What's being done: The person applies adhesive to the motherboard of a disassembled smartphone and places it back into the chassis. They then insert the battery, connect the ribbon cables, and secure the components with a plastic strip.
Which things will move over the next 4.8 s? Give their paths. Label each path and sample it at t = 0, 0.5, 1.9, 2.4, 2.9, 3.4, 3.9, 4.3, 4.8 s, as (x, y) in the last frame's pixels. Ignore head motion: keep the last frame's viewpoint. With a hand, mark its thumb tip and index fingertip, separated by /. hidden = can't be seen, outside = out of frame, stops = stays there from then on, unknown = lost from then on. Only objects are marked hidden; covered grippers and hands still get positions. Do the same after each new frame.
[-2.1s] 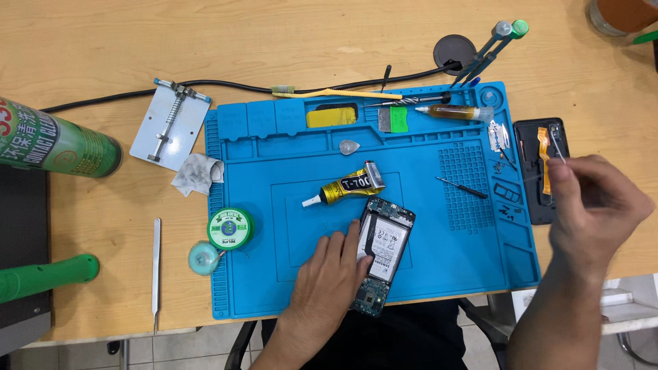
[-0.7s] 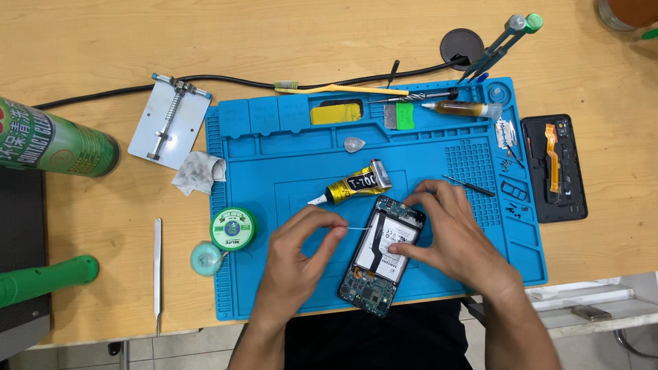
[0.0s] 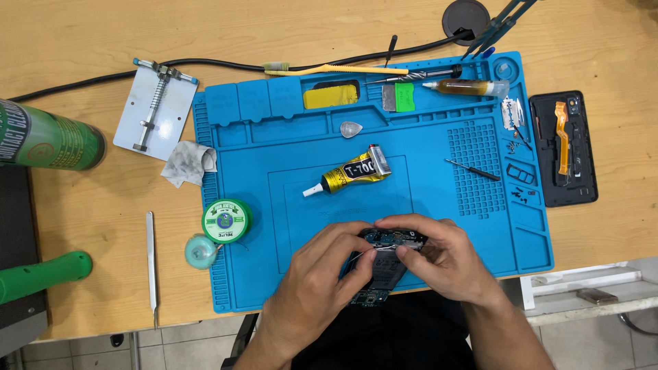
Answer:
opened smartphone with exposed battery: (383, 267) (384, 271) (384, 269) (383, 268) (386, 276) (388, 279) (391, 246) (384, 240) (385, 248)
thin white antenna cable: (381, 249) (381, 252) (381, 251) (379, 249) (378, 252) (378, 252) (383, 217) stops
left hand: (374, 258)/(370, 249) (373, 259)/(368, 253) (376, 257)/(370, 251) (375, 257)/(370, 246) (366, 255)/(365, 236) (366, 254)/(366, 234) (368, 233)/(373, 222) (375, 214)/(390, 202) (376, 222)/(392, 205)
right hand: (396, 246)/(380, 221) (392, 251)/(378, 225) (393, 246)/(378, 225) (387, 247)/(379, 222) (396, 247)/(389, 224) (394, 248)/(389, 226) (412, 218)/(413, 195) (418, 223)/(413, 187) (417, 227)/(409, 200)

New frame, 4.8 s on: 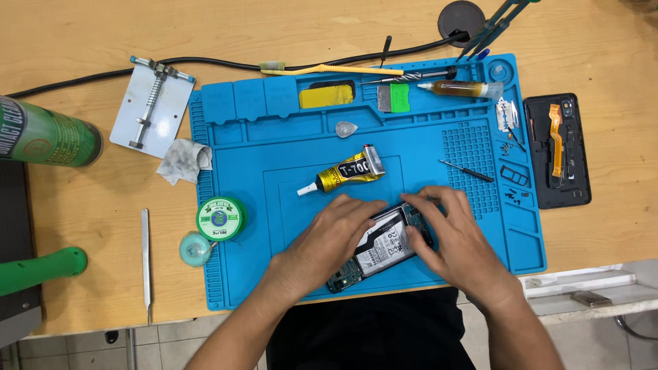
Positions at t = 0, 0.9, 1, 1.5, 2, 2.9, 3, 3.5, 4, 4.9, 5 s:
opened smartphone with exposed battery: (378, 247) (374, 247) (374, 246) (374, 247) (376, 248) (375, 248) (376, 248) (372, 248) (369, 248) stops
thin white antenna cable: (380, 216) (366, 221) (367, 220) (366, 221) (373, 219) (372, 219) (374, 217) (361, 224) (352, 227) (342, 233) (340, 233)
left hand: (370, 221)/(386, 204) (344, 250)/(346, 227) (341, 246)/(345, 224) (347, 237)/(352, 214) (356, 243)/(364, 221) (348, 243)/(361, 222) (349, 242)/(366, 222) (339, 244)/(347, 225) (334, 247)/(343, 228) (317, 266)/(323, 242) (315, 268)/(322, 244)
right hand: (411, 227)/(404, 200) (403, 235)/(393, 212) (404, 236)/(391, 213) (403, 235)/(392, 215) (404, 233)/(387, 215) (401, 234)/(384, 216) (401, 233)/(383, 216) (392, 236)/(375, 220) (374, 242)/(360, 228) (364, 251)/(347, 235) (360, 256)/(340, 238)

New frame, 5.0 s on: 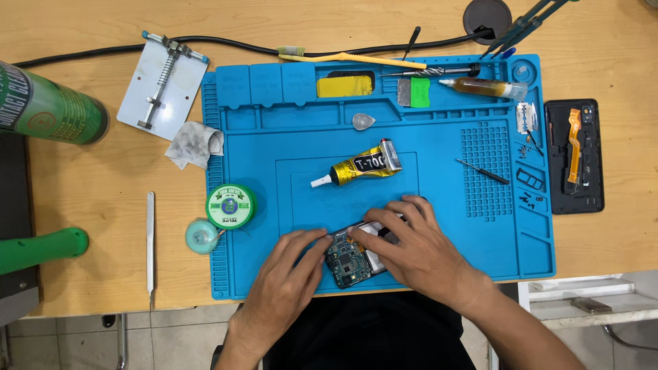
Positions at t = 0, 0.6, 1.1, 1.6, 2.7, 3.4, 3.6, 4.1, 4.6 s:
left hand: (325, 261)/(333, 237) (323, 259)/(331, 235) (338, 242)/(335, 235) (336, 236)/(336, 236) (324, 248)/(330, 229) (322, 250)/(336, 235) (323, 250)/(336, 234) (320, 251)/(336, 234) (328, 262)/(338, 238)
right hand: (370, 252)/(353, 232) (365, 248)/(343, 233) (368, 246)/(346, 229) (373, 241)/(356, 223) (362, 246)/(346, 230) (363, 243)/(344, 229) (365, 239)/(343, 231) (364, 241)/(344, 232) (371, 241)/(353, 224)

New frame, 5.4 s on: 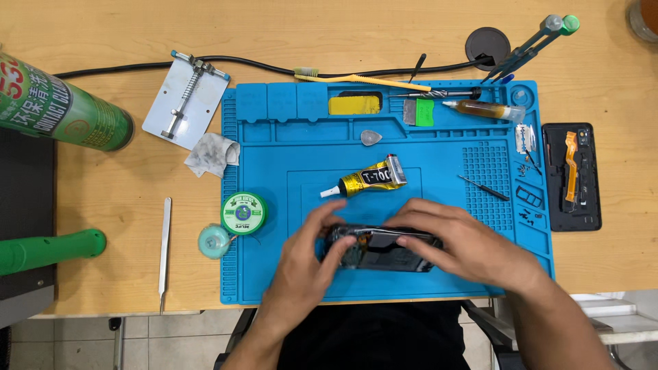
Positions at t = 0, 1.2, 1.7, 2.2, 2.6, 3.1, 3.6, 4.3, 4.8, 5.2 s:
opened smartphone with exposed battery: (382, 249) (389, 220) (390, 220) (390, 220) (387, 219) (388, 218) (382, 216) (377, 230) (375, 228) (371, 228)
thin white antenna cable: (378, 231) (410, 219) (410, 221) (407, 215) (405, 211) (409, 211) (402, 209) (388, 214) (386, 212) (383, 212)
left hand: (352, 238)/(347, 204) (390, 190)/(383, 165) (390, 188)/(385, 165) (388, 187)/(382, 164) (389, 185)/(379, 165) (393, 183)/(382, 162) (378, 181)/(367, 164) (347, 191)/(337, 186) (344, 193)/(333, 189) (342, 191)/(330, 187)
right hand: (396, 245)/(380, 226) (401, 197)/(392, 199) (402, 201)/(393, 199) (410, 208)/(396, 199) (425, 224)/(409, 217) (432, 233)/(409, 215) (431, 233)/(405, 206) (432, 254)/(431, 221) (421, 250)/(423, 217) (421, 249)/(422, 218)

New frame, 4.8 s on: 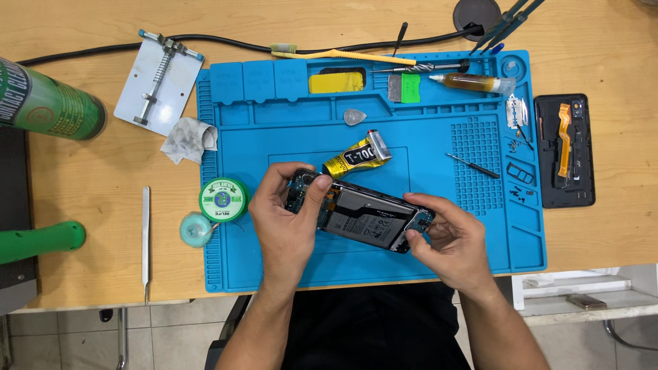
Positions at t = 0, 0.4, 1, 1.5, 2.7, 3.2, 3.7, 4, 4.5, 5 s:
opened smartphone with exposed battery: (360, 213) (356, 213) (358, 213) (360, 213) (360, 213) (368, 225) stops
orange ribbon cable: (565, 139) (565, 139) (565, 139) (565, 139) (565, 139) (565, 139) (565, 139) (568, 138) (560, 139) (470, 189)
left hand: (324, 177)/(313, 173) (322, 175)/(310, 171) (323, 174)/(312, 171) (328, 178)/(317, 173) (325, 178)/(314, 173) (354, 249)/(336, 192) (347, 256)/(336, 200) (346, 256)/(336, 196) (347, 256)/(338, 196) (358, 248)/(350, 213)
right hand: (409, 234)/(410, 199) (410, 232)/(409, 201) (412, 226)/(411, 200) (417, 222)/(414, 201) (417, 224)/(410, 197) (421, 218)/(404, 195) (415, 220)/(410, 191) (566, 158)/(569, 157) (573, 152)/(577, 158) (503, 196)/(493, 192)

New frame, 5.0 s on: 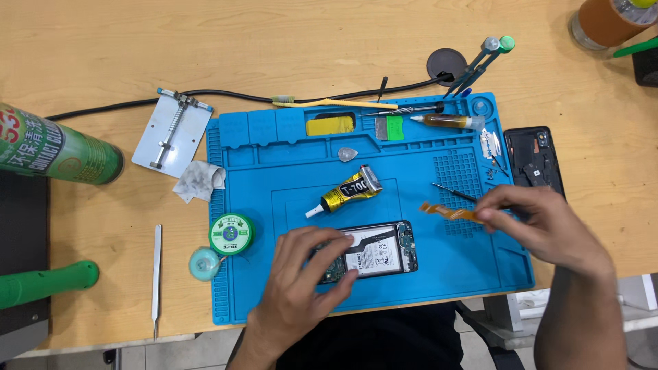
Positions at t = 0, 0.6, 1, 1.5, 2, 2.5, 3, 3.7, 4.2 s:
orange ribbon cable: (454, 214) (382, 247) (372, 253) stops
left hand: (356, 271)/(348, 239) (370, 263)/(365, 248) (363, 270)/(359, 251) (362, 264)/(360, 249) (365, 263)/(360, 248) (365, 264)/(362, 248) (358, 274)/(351, 248) (343, 300)/(340, 268) (339, 299)/(340, 266)
right hand: (483, 218)/(474, 215) (404, 233)/(397, 236) (421, 249)/(416, 229) (415, 264)/(410, 241) (416, 266)/(404, 245) (415, 265)/(403, 245) (414, 265)/(405, 243) (415, 265)/(407, 244) (475, 237)/(469, 217)

